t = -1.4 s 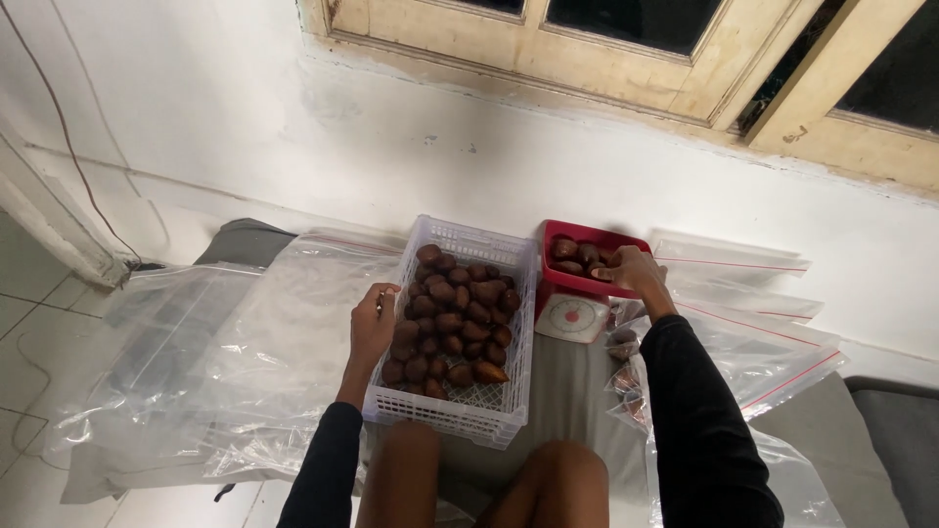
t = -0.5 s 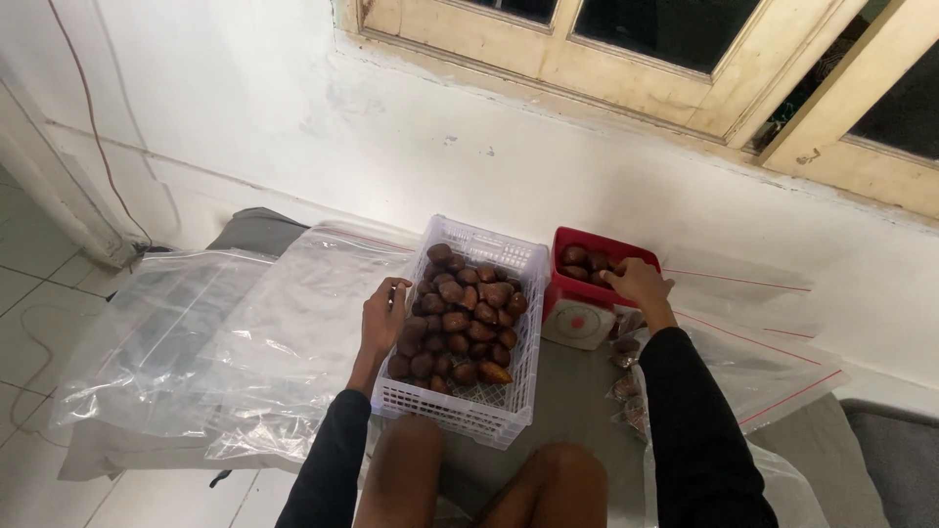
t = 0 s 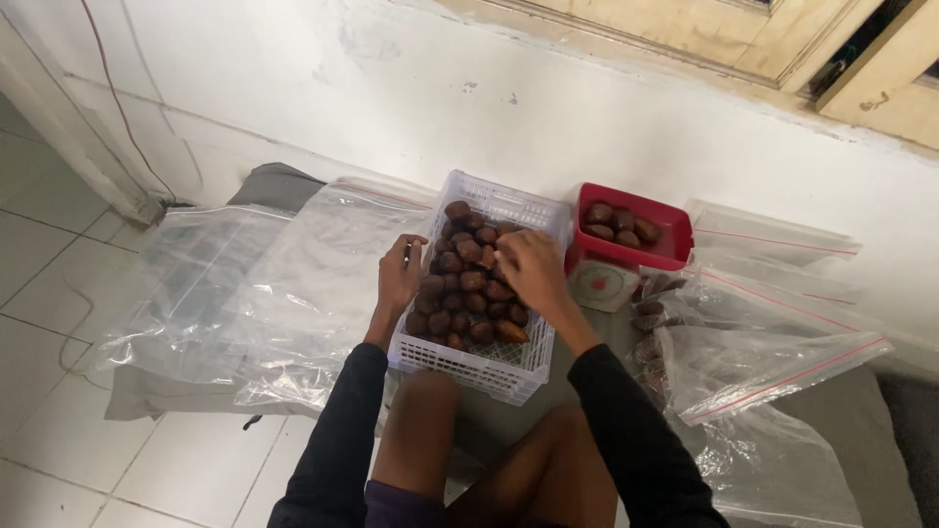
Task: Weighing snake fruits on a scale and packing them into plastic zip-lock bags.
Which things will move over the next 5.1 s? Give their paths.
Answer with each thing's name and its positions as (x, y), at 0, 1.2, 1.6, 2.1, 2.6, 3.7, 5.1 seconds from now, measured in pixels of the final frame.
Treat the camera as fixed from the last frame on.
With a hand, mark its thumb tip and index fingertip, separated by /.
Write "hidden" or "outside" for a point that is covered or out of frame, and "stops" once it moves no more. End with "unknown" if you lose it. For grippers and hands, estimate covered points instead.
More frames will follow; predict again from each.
brown snake fruit: hidden (433, 291) (447, 287) (662, 215) (653, 239) (656, 246) (656, 246)
left hand: (412, 240)/(424, 242) (411, 240)/(424, 242) (412, 239)/(423, 242) (413, 241)/(424, 242) (413, 239)/(427, 241) (415, 242)/(426, 244) (316, 237)/(309, 238)
right hand: (499, 255)/(500, 243) (429, 302)/(433, 276) (441, 297)/(457, 275) (649, 228)/(674, 214) (662, 248)/(662, 233) (525, 283)/(525, 276) (502, 307)/(511, 302)

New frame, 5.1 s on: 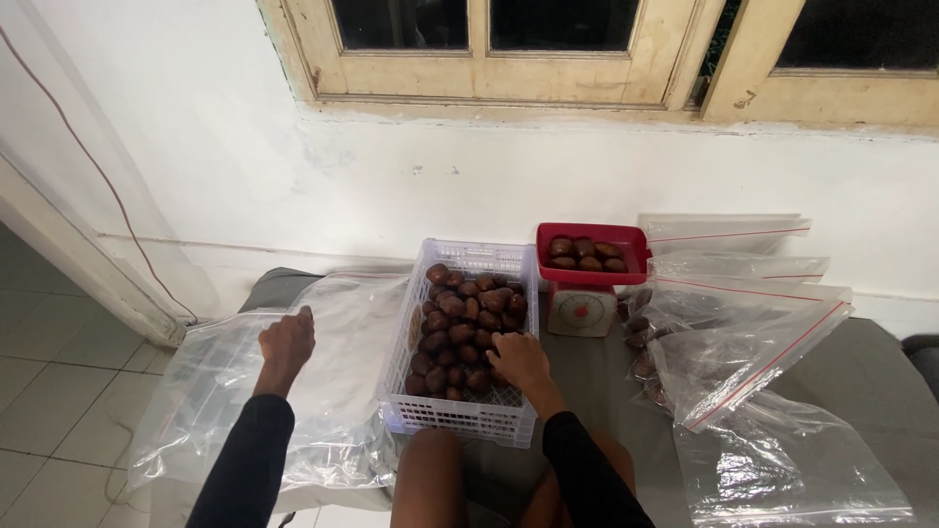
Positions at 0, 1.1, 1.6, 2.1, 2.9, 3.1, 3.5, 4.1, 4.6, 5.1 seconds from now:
clear zip-lock bag with red stripe: (335, 367) (397, 368) (409, 354) (423, 341) (444, 302) (450, 298) (459, 316) (456, 315) (461, 315) (465, 340)
left hand: (311, 323)/(306, 325) (320, 324)/(343, 320) (437, 458)/(438, 415) (415, 371)/(413, 363) (375, 335)/(387, 308) (385, 333)/(392, 307) (419, 358)/(410, 337) (404, 366)/(395, 349) (403, 363)/(397, 355) (406, 365)/(421, 360)
right hand: (487, 350)/(496, 343) (491, 345)/(491, 331) (496, 343)/(497, 333) (501, 365)/(500, 327) (555, 328)/(542, 302) (548, 322)/(551, 295) (542, 340)/(543, 332) (554, 345)/(559, 336) (563, 355)/(562, 345) (571, 360)/(562, 353)

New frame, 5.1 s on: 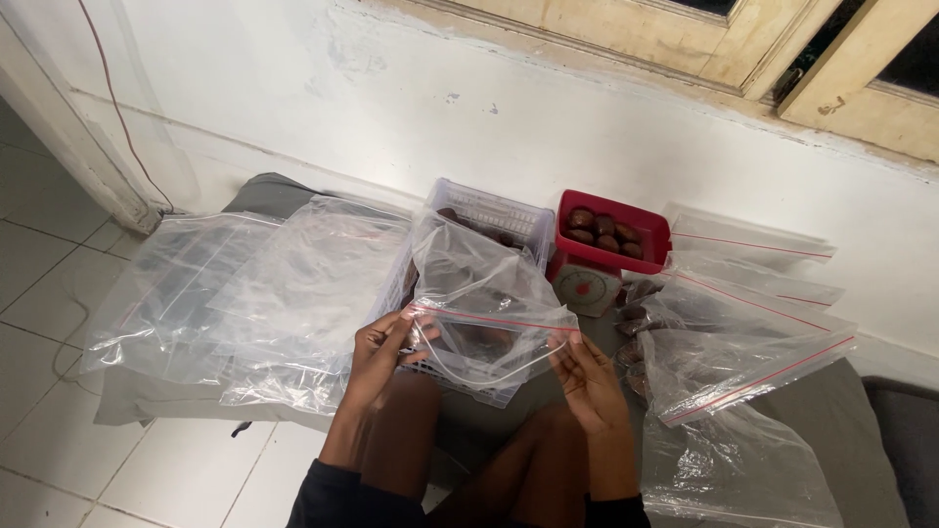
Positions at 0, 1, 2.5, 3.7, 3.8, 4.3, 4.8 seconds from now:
clear zip-lock bag with red stripe: (481, 301) (466, 340) (466, 334) (478, 316) (479, 319) (475, 350) (475, 358)
left hand: (412, 313)/(427, 310) (382, 350)/(387, 363) (407, 401)/(389, 332) (404, 362)/(409, 344) (405, 358)/(416, 348) (397, 361)/(415, 363) (381, 373)/(379, 378)
right hand: (574, 341)/(567, 332) (561, 376)/(549, 389) (525, 419)/(549, 345) (562, 365)/(565, 348) (561, 363)/(561, 348) (555, 374)/(543, 368) (570, 385)/(572, 403)

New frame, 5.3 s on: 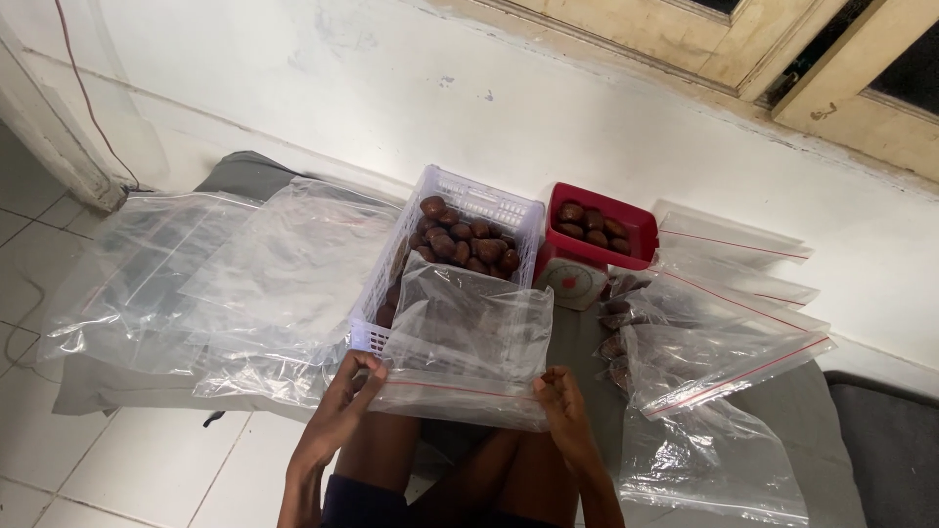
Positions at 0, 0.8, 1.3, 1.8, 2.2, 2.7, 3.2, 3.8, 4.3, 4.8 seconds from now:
clear zip-lock bag with red stripe: (467, 349) (463, 353) (459, 346) (463, 347) (474, 335) (476, 335) (473, 330) (461, 331) (463, 350) (458, 366)
left hand: (381, 370)/(375, 379) (392, 396)/(398, 356) (398, 417)/(382, 333) (401, 398)/(396, 338) (391, 387)/(387, 337) (385, 364)/(379, 345) (386, 358)/(391, 342) (391, 356)/(406, 362) (381, 356)/(401, 346) (369, 366)/(382, 358)
right hand: (538, 384)/(541, 381) (539, 386)/(536, 363) (519, 420)/(533, 352) (527, 392)/(536, 348) (551, 378)/(552, 347) (553, 392)/(563, 367) (552, 378)/(566, 360) (539, 371)/(541, 354) (545, 373)/(539, 373) (546, 384)/(530, 383)

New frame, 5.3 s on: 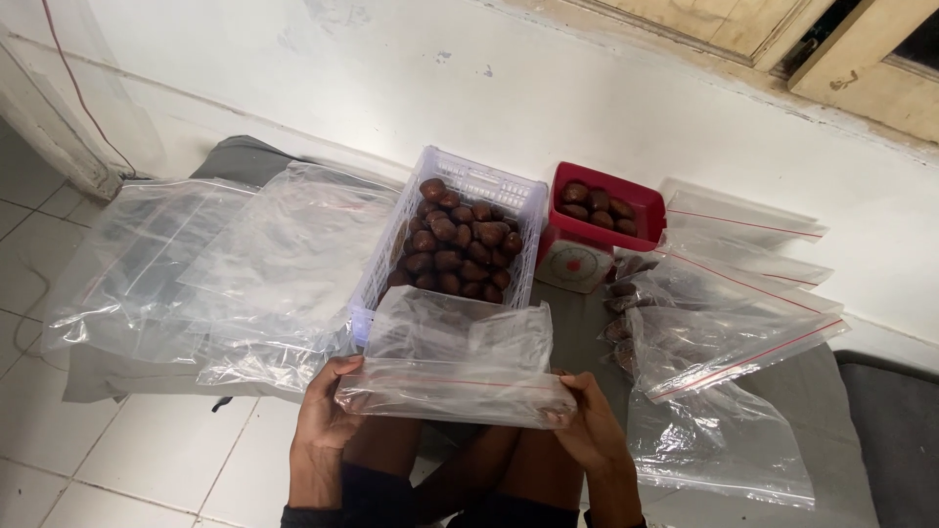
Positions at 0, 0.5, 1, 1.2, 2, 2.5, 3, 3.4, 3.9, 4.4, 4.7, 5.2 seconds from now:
clear zip-lock bag with red stripe: (458, 361) (464, 348) (469, 344) (472, 344) (480, 338) (483, 322) (481, 346) (478, 372) (476, 371) (467, 349) (471, 343) (476, 333)
left hand: (356, 373)/(351, 365) (384, 368)/(377, 341) (390, 383)/(396, 342) (395, 381)/(396, 330) (399, 363)/(385, 319) (405, 350)/(397, 336) (397, 349)/(413, 349) (389, 354)/(408, 349) (369, 357)/(368, 361) (389, 359)/(384, 351) (402, 376)/(413, 358) (405, 386)/(394, 326)
right hand: (563, 380)/(561, 394) (538, 374)/(543, 355) (550, 387)/(540, 366) (548, 390)/(547, 353) (554, 379)/(562, 338) (565, 365)/(572, 347) (564, 368)/(558, 352) (570, 379)/(560, 371) (582, 386)/(570, 386) (546, 376)/(548, 351) (550, 382)/(537, 366) (549, 384)/(558, 341)

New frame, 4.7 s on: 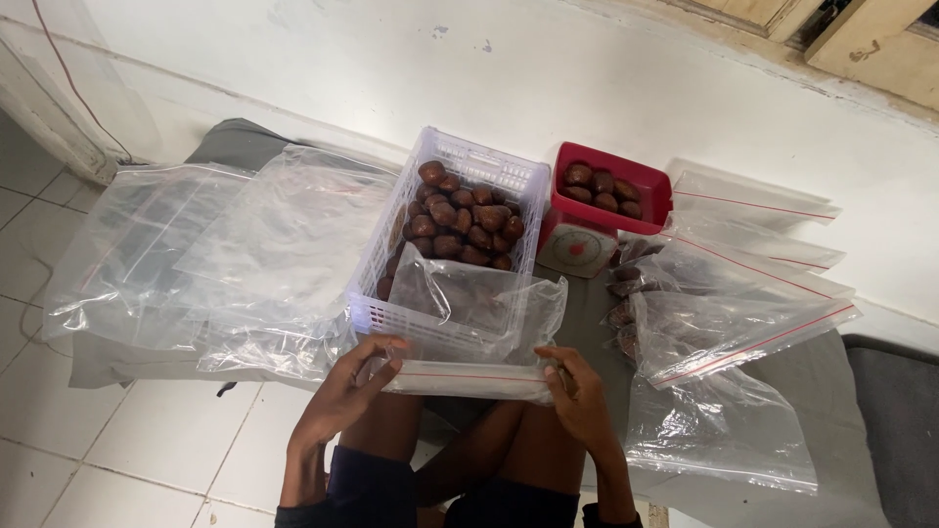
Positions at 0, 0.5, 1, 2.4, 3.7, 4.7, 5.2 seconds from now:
left hand: (398, 363)/(410, 344) (401, 373)/(390, 312) (403, 375)/(400, 314) (390, 338)/(402, 326) (374, 343)/(361, 369) (397, 364)/(397, 318) (401, 381)/(389, 307)
right hand: (550, 368)/(537, 352) (549, 371)/(558, 326) (552, 364)/(562, 324) (561, 353)/(555, 337) (556, 359)/(551, 371) (549, 380)/(555, 329) (531, 395)/(564, 322)

